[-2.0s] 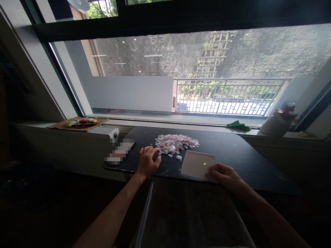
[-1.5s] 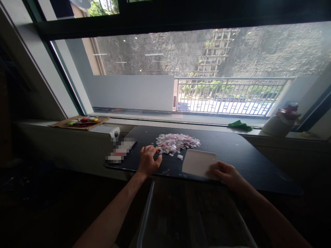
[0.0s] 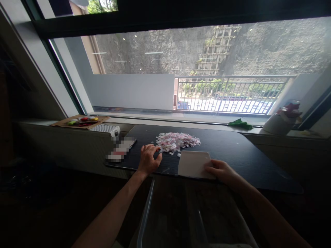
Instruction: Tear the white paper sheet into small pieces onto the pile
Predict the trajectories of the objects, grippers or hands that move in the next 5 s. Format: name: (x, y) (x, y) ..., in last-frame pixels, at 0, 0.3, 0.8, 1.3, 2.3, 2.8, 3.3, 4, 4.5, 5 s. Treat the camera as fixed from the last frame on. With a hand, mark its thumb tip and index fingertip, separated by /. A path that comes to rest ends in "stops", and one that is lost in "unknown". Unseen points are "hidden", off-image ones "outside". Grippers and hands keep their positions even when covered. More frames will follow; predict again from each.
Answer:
white plastic scraper card: (195, 164) (193, 162) (198, 153) (195, 151) (193, 154) (190, 161) (194, 163) (195, 164) (192, 162) (192, 164)
left hand: (160, 154)/(161, 149) (160, 154)/(161, 150) (163, 161)/(164, 158) stops
right hand: (203, 169)/(202, 167) (201, 168)/(201, 166) (205, 159)/(207, 160) (202, 157)/(203, 158) (200, 161)/(202, 162) (201, 167)/(201, 168) (204, 168)/(204, 169) (204, 168)/(203, 168) (201, 167)/(201, 167) (202, 167)/(201, 165)

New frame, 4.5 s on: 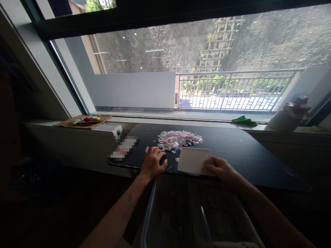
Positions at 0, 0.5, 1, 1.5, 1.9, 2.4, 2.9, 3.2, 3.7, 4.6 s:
white plastic scraper card: (194, 161) (195, 163) (199, 153) (194, 151) (195, 152) (197, 154) (202, 150) (210, 152) (234, 165) (238, 170)
left hand: (166, 160)/(167, 156) (166, 160)/(167, 156) (166, 160)/(167, 156) (166, 160)/(166, 156) (167, 160)/(167, 156) (167, 160)/(167, 156) (166, 160)/(167, 156) (163, 161)/(165, 160) (158, 170)/(161, 166) (162, 184)/(163, 166)
right hand: (204, 165)/(204, 165) (205, 165)/(204, 163) (206, 159)/(207, 159) (202, 155)/(202, 155) (203, 156)/(201, 154) (205, 158)/(203, 156) (209, 155)/(209, 155) (220, 157)/(221, 158) (248, 171)/(249, 173) (251, 177)/(249, 174)

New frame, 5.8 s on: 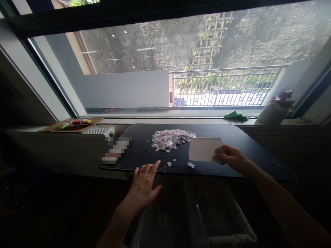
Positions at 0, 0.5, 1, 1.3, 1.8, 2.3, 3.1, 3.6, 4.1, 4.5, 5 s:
white plastic scraper card: (205, 149) (210, 153) (206, 152) (206, 154) (219, 156) (201, 151) (194, 155) (190, 158) (187, 156) (190, 158) (192, 155)
right hand: (216, 155)/(217, 155) (220, 157)/(220, 155) (215, 155)/(214, 153) (219, 158)/(220, 157) (229, 160)/(229, 159) (210, 155)/(211, 155) (203, 158)/(201, 157) (200, 161)/(199, 162) (197, 160)/(196, 161) (199, 160)/(198, 160) (202, 160)/(201, 161)

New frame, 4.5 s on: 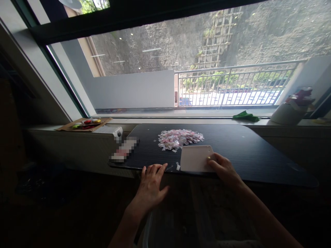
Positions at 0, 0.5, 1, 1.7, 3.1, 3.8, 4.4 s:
white plastic scraper card: (197, 158) (200, 155) (232, 161) (233, 163) (190, 143) (197, 147) (198, 148)
left hand: (165, 186)/(167, 165) (166, 185)/(167, 165) (165, 185)/(167, 165) (164, 183)/(166, 165) (166, 187)/(168, 166) (165, 186)/(167, 165) (175, 166)/(176, 157)
right hand: (207, 161)/(206, 161) (210, 162)/(208, 162) (244, 166)/(243, 167) (247, 166)/(245, 167) (197, 148)/(198, 149) (206, 151)/(203, 152) (208, 151)/(205, 152)

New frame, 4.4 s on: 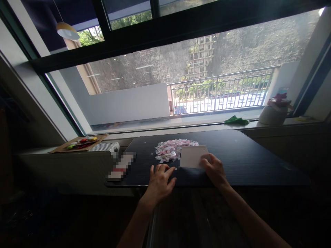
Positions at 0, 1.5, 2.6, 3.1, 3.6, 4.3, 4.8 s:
white plastic scraper card: (194, 157) (187, 166) (222, 164) (235, 169) (235, 170) (211, 150) (230, 162)
left hand: (173, 179)/(174, 169) (156, 167)/(155, 161) stops
right hand: (203, 160)/(201, 160) (196, 164)/(195, 165) (233, 168)/(232, 170) (249, 171)/(246, 172) (248, 172)/(246, 172) (220, 155)/(219, 155) (241, 164)/(240, 165)

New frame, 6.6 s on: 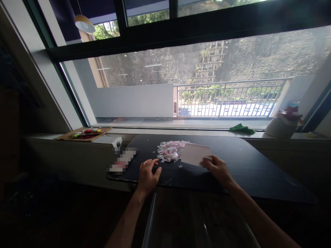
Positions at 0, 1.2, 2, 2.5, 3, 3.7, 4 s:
white plastic scraper card: (196, 155) (191, 165) (192, 153) (187, 159) (191, 155) (192, 155) (189, 157)
right hand: (203, 160)/(202, 161) (201, 168)/(201, 170) (198, 159)/(197, 159) (194, 162)/(195, 163) (197, 161)/(197, 162) (198, 161)/(198, 163) (194, 163)/(195, 164)

